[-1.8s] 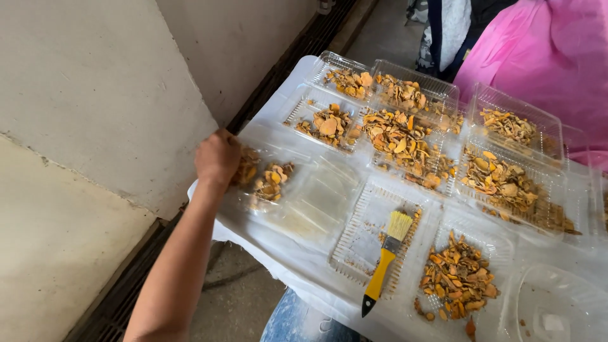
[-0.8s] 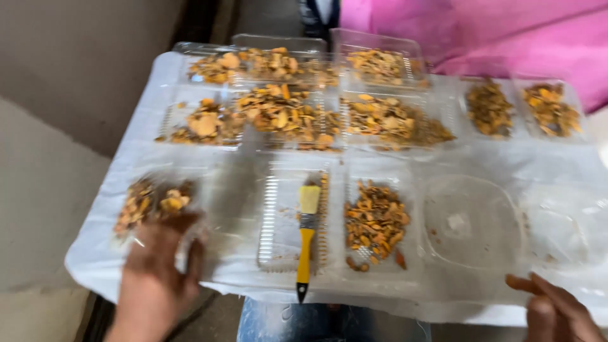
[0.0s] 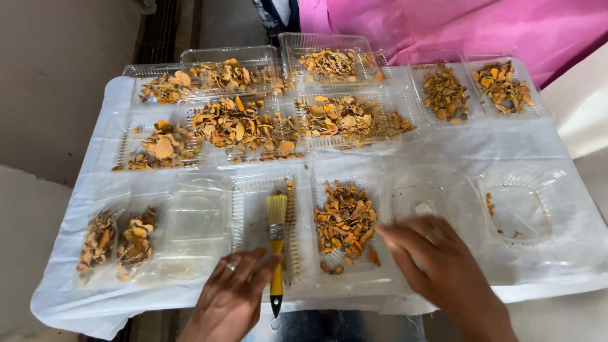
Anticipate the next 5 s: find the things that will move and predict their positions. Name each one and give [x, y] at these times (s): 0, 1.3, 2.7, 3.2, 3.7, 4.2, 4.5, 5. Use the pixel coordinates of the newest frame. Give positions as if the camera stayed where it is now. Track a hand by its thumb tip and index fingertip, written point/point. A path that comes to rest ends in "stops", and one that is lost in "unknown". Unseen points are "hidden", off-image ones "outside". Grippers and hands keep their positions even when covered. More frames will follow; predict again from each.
yellow-handled paintbrush: [276, 249] [312, 270] [279, 265] [265, 273] [285, 276] [299, 273] [293, 265] [273, 269]
dried turmeric slice: hidden [355, 211] [433, 194] [421, 207] stops
dried turmeric slice: hidden hidden hidden hidden [350, 219] [364, 223] [374, 229] [388, 219]
left hand: [255, 286]/[278, 254] [317, 275]/[318, 260] [286, 270]/[289, 256] [273, 274]/[275, 257] [290, 286]/[293, 268] [304, 283]/[307, 265] [300, 266]/[303, 257] [279, 271]/[283, 254]
right hand: [394, 245]/[382, 231] [355, 220]/[351, 208] [420, 220]/[424, 208] [350, 220]/[342, 213] [356, 222]/[353, 218] [368, 228]/[355, 218] [383, 233]/[371, 224] [385, 221]/[384, 207]

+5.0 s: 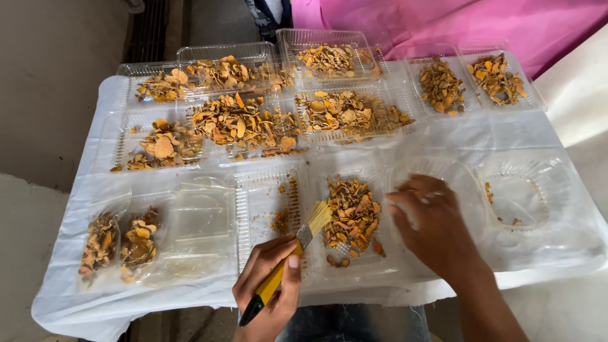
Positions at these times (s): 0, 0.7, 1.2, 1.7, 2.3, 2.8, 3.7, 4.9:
yellow-handled paintbrush: [288, 258] [323, 263] [287, 258] [283, 262] [332, 260] [316, 260] [309, 267] [289, 269]
dried turmeric slice: [396, 207] [414, 194] stops
dried turmeric slice: hidden [375, 209] [439, 199] [443, 208] stops
dried turmeric slice: hidden hidden hidden hidden [367, 208] [424, 187] hidden [419, 209]
left hand: [294, 260]/[296, 244] [328, 265]/[328, 254] [297, 259]/[296, 245] [289, 264]/[290, 248] [333, 271]/[332, 254] [321, 265]/[323, 252] [316, 273]/[316, 257] [293, 274]/[294, 257]
right hand: [392, 210]/[389, 197] [379, 216]/[363, 208] [439, 211]/[435, 196] [367, 205]/[360, 203] [364, 219]/[363, 210] [425, 206]/[424, 200] [365, 222]/[362, 218] [346, 231]/[345, 230]

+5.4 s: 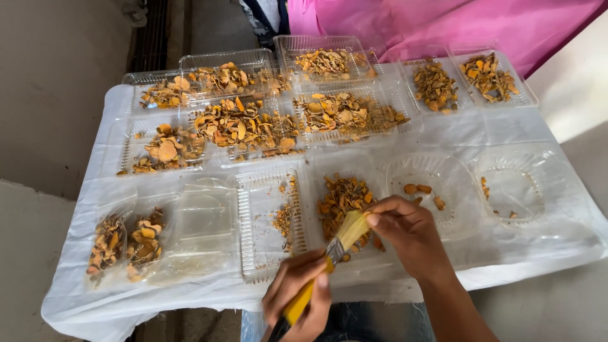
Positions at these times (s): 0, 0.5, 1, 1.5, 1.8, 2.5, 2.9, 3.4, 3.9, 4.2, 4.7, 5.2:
yellow-handled paintbrush: [320, 272] [288, 261] [292, 264] [320, 260] [303, 256] [282, 245] [280, 250] [287, 248] [317, 261] [326, 264] [305, 254] [303, 255]
dried turmeric slice: [367, 216] [401, 213] [433, 211] hidden hidden hidden hidden hidden hidden hidden hidden hidden
dried turmeric slice: hidden hidden hidden [374, 219] [371, 221] [418, 196] [444, 183] stops
dried turmeric slice: hidden hidden hidden hidden hidden hidden hidden hidden [365, 197] [368, 206] [417, 202] hidden
left hand: [322, 274]/[321, 265] [294, 263]/[294, 251] [297, 264]/[300, 253] [329, 264]/[328, 257] [312, 256]/[314, 248] [284, 244]/[289, 237] [283, 250]/[287, 241] [290, 250]/[294, 241] [319, 272]/[317, 256] [328, 264]/[328, 256] [312, 255]/[311, 242] [308, 258]/[310, 245]
right hand: [374, 218]/[371, 215] [390, 223]/[384, 218] [365, 224]/[377, 226] [387, 221]/[387, 227] [380, 226]/[383, 226] [401, 205]/[400, 198] [392, 202]/[383, 206] [394, 199]/[371, 189] [371, 207]/[369, 192] [371, 216]/[371, 205] [429, 204]/[429, 188] [373, 212]/[368, 206]

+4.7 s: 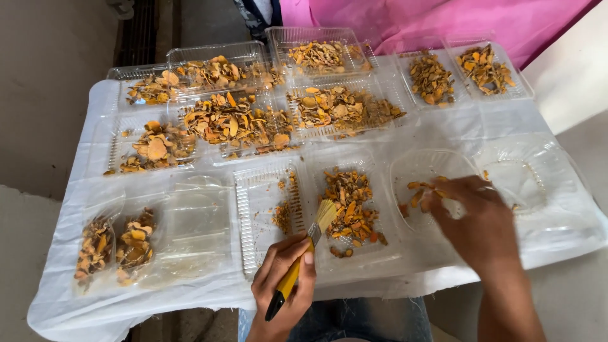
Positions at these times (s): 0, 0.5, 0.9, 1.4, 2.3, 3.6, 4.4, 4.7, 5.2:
yellow-handled paintbrush: [303, 255] [301, 256] [323, 264] [295, 249] [320, 267] [304, 252] [332, 267] [308, 264] [302, 262]
dried turmeric slice: hidden [364, 202] [375, 202] [432, 202] hidden hidden hidden hidden hidden
dried turmeric slice: hidden hidden hidden hidden hidden hidden [364, 210] [448, 196] hidden
left hand: [310, 255]/[309, 241] [307, 258]/[308, 245] [331, 264]/[331, 252] [300, 251]/[300, 238] [317, 280]/[317, 263] [309, 254]/[309, 241] [338, 270]/[338, 264] [314, 266]/[312, 255] [309, 265]/[306, 251]
right hand: [429, 199]/[429, 183] [372, 209]/[367, 202] [381, 210]/[376, 199] [438, 201]/[440, 194] [361, 216]/[356, 210] [369, 220]/[364, 222] [377, 219]/[372, 214] [448, 207]/[452, 201] [360, 232]/[365, 237]

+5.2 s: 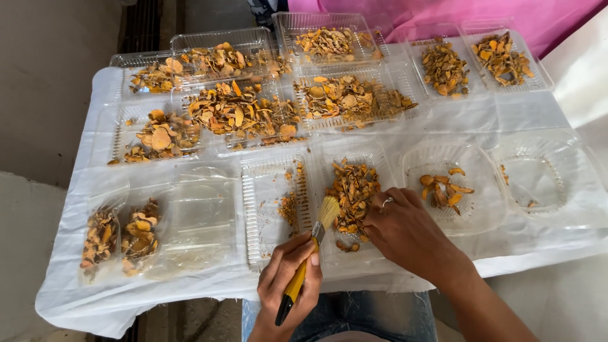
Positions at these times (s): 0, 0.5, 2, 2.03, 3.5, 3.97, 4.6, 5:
yellow-handled paintbrush: [309, 255] [331, 272] [302, 255] [302, 255] [310, 264] [316, 262] [292, 261] [296, 265]
dried turmeric slice: hidden hidden hidden hidden [356, 222] [368, 217] hidden hidden
left hand: [316, 258]/[314, 244] [328, 276]/[327, 267] [308, 259]/[307, 245] [307, 259]/[307, 246] [317, 266]/[315, 256] [323, 258]/[321, 251] [300, 261]/[299, 251] [304, 265]/[304, 254]
right hand: [367, 225]/[372, 230] [374, 220]/[370, 218] [365, 220]/[366, 223] [364, 221]/[363, 220] [363, 226]/[362, 224] [374, 229]/[372, 222] [340, 242]/[340, 233] [357, 236]/[348, 229]

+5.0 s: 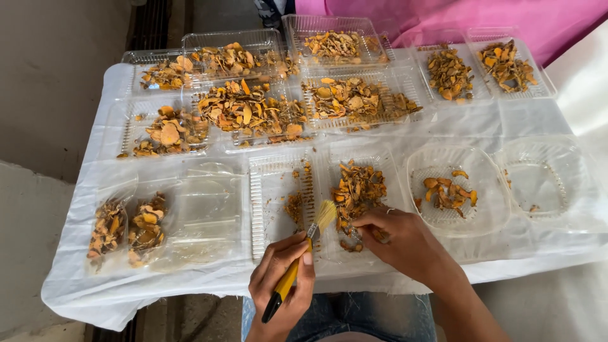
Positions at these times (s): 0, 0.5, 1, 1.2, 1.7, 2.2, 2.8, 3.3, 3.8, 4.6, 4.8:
yellow-handled paintbrush: [301, 256] [332, 267] [304, 251] [293, 249] [295, 248] [319, 247] [314, 241] [309, 241] [330, 266] [305, 247] [298, 248]
dried turmeric slice: hidden hidden hidden hidden [358, 199] [382, 208] [462, 192] hidden hidden hidden hidden
left hand: [308, 257]/[309, 246] [334, 266]/[332, 259] [309, 250]/[309, 241] [299, 248]/[300, 241] [300, 249]/[300, 239] [328, 249]/[326, 243] [318, 244]/[318, 234] [315, 243]/[313, 233] [334, 265]/[335, 260] [310, 249]/[308, 240] [304, 249]/[303, 240]
right hand: [360, 232]/[352, 225] [385, 229]/[381, 216] [416, 202]/[418, 192] [351, 212]/[349, 196] [365, 211]/[356, 203] [382, 218]/[390, 211] [460, 205]/[464, 195] [393, 228]/[394, 225] [385, 224]/[381, 220] [407, 196]/[402, 182] [364, 189]/[346, 176]

